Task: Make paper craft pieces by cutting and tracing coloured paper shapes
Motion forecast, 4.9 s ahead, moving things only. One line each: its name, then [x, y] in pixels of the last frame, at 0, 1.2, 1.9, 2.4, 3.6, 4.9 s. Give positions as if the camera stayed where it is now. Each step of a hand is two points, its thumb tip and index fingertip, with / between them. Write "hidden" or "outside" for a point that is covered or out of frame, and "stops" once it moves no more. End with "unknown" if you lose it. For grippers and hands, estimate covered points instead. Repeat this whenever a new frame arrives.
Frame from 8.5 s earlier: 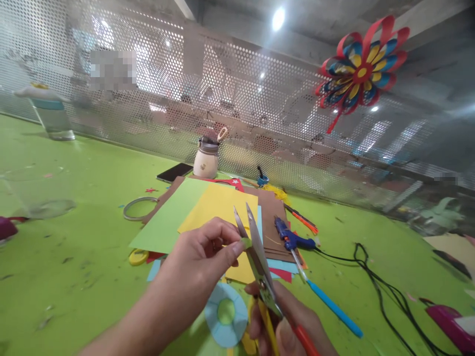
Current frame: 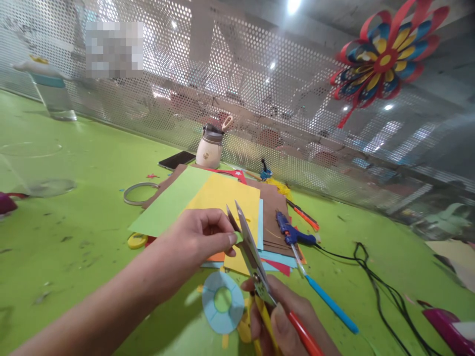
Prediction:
scissors with red and yellow handles: [263, 289] [261, 286] [260, 284] [262, 283] [273, 283] [275, 269]
small green paper piece: [238, 237] [232, 235] [229, 232] [228, 228] hidden hidden
left hand: [244, 238]/[234, 244] [235, 234]/[229, 241] [234, 228]/[234, 233] [228, 226]/[230, 229] [217, 238]/[209, 240] [231, 224]/[244, 223]
right hand: [274, 302]/[241, 299] [272, 285]/[242, 295] [274, 259]/[238, 290] [273, 259]/[243, 292] [275, 279]/[252, 286] [290, 246]/[252, 276]

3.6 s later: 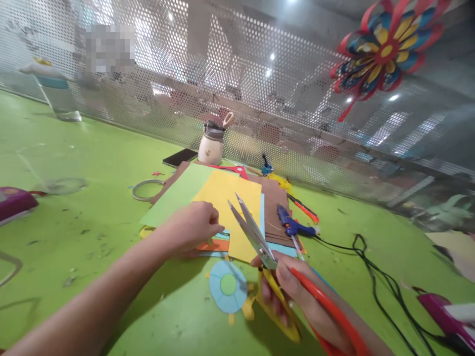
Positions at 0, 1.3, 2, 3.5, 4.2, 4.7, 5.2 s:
scissors with red and yellow handles: [272, 267] [275, 257] [267, 265] [294, 248] [288, 249] [294, 250] [292, 252]
left hand: [221, 229]/[213, 231] [233, 217]/[245, 216] [209, 186]/[228, 195] [237, 316]/[240, 306] [218, 239]/[216, 245] [225, 237]/[224, 245] [220, 335]/[235, 309]
right hand: [274, 263]/[254, 271] [289, 235]/[253, 262] [260, 298]/[262, 251] [286, 254]/[275, 245] [277, 256]/[269, 248] [281, 253]/[273, 245] [273, 253]/[276, 238]

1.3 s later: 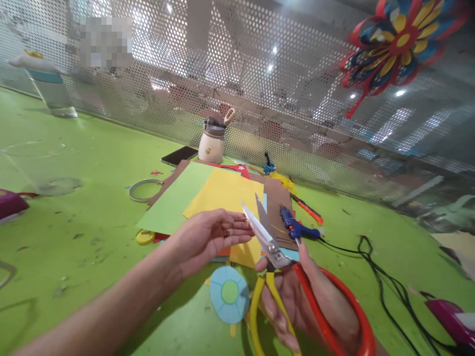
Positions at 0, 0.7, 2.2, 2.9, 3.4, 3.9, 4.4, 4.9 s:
scissors with red and yellow handles: [281, 265] [272, 273] [301, 256] [294, 257] [301, 258] [298, 257] [284, 269] [284, 269]
left hand: [236, 221]/[249, 220] [210, 188]/[230, 197] [240, 328]/[243, 316] [220, 244]/[218, 250] [227, 241]/[225, 249] [222, 349]/[238, 320] [215, 285]/[223, 289] [216, 227]/[214, 229]
right hand: [296, 242]/[258, 272] [265, 309]/[267, 258] [294, 265]/[280, 251] [284, 266]/[274, 254] [288, 262]/[278, 252] [278, 259]/[281, 242] [273, 276]/[277, 260] [290, 288]/[283, 262]

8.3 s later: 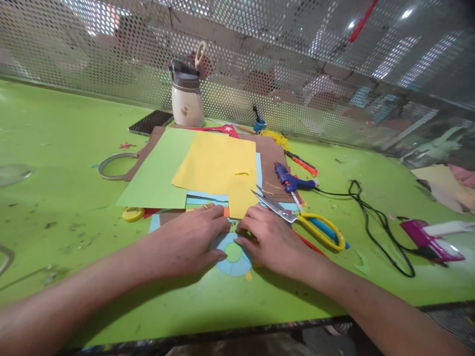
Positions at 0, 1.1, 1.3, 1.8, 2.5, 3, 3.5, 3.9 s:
left hand: [222, 251]/[224, 242] [222, 250]/[223, 240] [222, 250]/[223, 241] [221, 250]/[223, 242] [223, 251]/[224, 243] [226, 253]/[225, 246] [226, 251]/[226, 243] [229, 239]/[224, 248]
right hand: [240, 238]/[242, 238] [245, 239]/[246, 238] [246, 236]/[245, 239] [252, 226]/[250, 237] [255, 236]/[254, 239] [257, 232]/[254, 239] [259, 250]/[255, 242] [256, 274]/[257, 256]

